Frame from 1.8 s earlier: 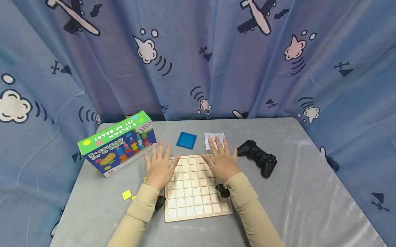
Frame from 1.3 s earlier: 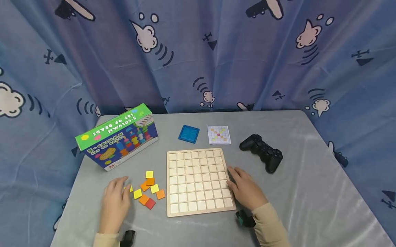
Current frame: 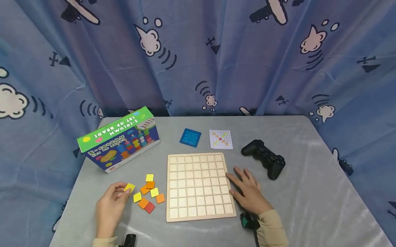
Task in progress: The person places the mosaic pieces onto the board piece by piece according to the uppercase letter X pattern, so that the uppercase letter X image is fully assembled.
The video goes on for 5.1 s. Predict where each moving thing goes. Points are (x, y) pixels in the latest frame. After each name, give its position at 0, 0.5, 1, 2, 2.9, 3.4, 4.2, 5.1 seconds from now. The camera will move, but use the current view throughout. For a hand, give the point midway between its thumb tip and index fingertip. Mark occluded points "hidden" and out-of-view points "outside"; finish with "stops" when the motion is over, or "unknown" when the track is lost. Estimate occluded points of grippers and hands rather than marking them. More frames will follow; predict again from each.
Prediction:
yellow square tile: (129, 187) (166, 167) (179, 164) (182, 167) stops
yellow square tile: (137, 197) (137, 197) (137, 197) (137, 197) (137, 197) (137, 197) (135, 199) (147, 183)
left hand: (136, 186) (172, 165) (186, 164) (189, 166) (171, 165) (142, 194) (144, 198) (156, 181)

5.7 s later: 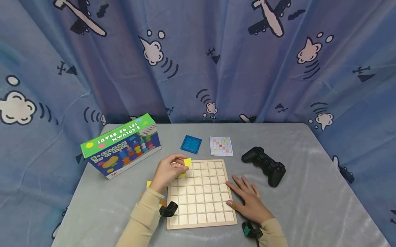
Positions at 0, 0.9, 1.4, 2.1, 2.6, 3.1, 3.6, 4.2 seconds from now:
yellow square tile: (187, 163) (212, 173) stops
left hand: (195, 163) (218, 173) (219, 172) (219, 171) (176, 176) (151, 206) (151, 210) (148, 207)

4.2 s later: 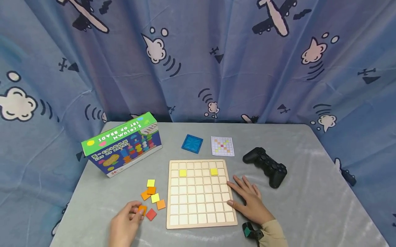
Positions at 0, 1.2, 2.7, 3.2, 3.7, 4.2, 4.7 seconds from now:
orange square tile: (142, 210) (188, 176) (191, 181) stops
left hand: (148, 206) (195, 175) (198, 181) (198, 180) (167, 184) (151, 192) (154, 193)

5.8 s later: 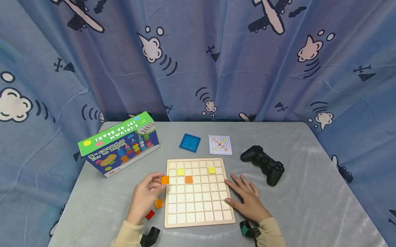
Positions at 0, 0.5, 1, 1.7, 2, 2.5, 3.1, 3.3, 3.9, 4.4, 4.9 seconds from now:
orange square tile: (165, 180) (194, 177) (202, 178) stops
red square tile: (150, 215) (150, 215) (150, 215) (150, 215) (150, 215) (150, 215) (150, 215) (150, 215) (150, 214) (153, 210) (185, 196)
left hand: (172, 179) (202, 177) (210, 179) (212, 179) (212, 179) (203, 176) (166, 200) (160, 205) (162, 212) (164, 207) (192, 194)

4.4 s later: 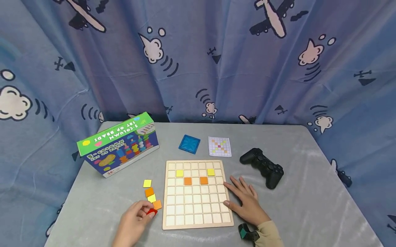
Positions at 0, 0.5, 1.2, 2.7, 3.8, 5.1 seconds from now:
red square tile: (152, 212) (184, 198) (194, 187) stops
left hand: (162, 208) (191, 195) (202, 187) (203, 187) (152, 186) (150, 184)

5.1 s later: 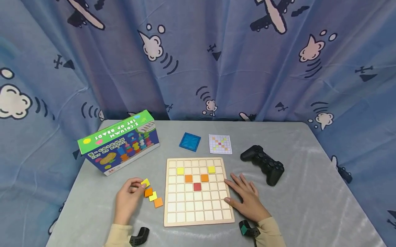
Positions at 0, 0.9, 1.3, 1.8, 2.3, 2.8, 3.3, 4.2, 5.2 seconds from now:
yellow square tile: (145, 183) (188, 194) (189, 196) (190, 196) (189, 196) (189, 196) (189, 196) (189, 196) hidden
orange square tile: (148, 192) (148, 192) (148, 192) (148, 192) (148, 192) (148, 192) (148, 192) (157, 185) (209, 196)
left hand: (151, 182) (193, 193) (195, 195) (197, 196) (198, 197) (185, 189) (158, 188) (164, 179) (215, 193)

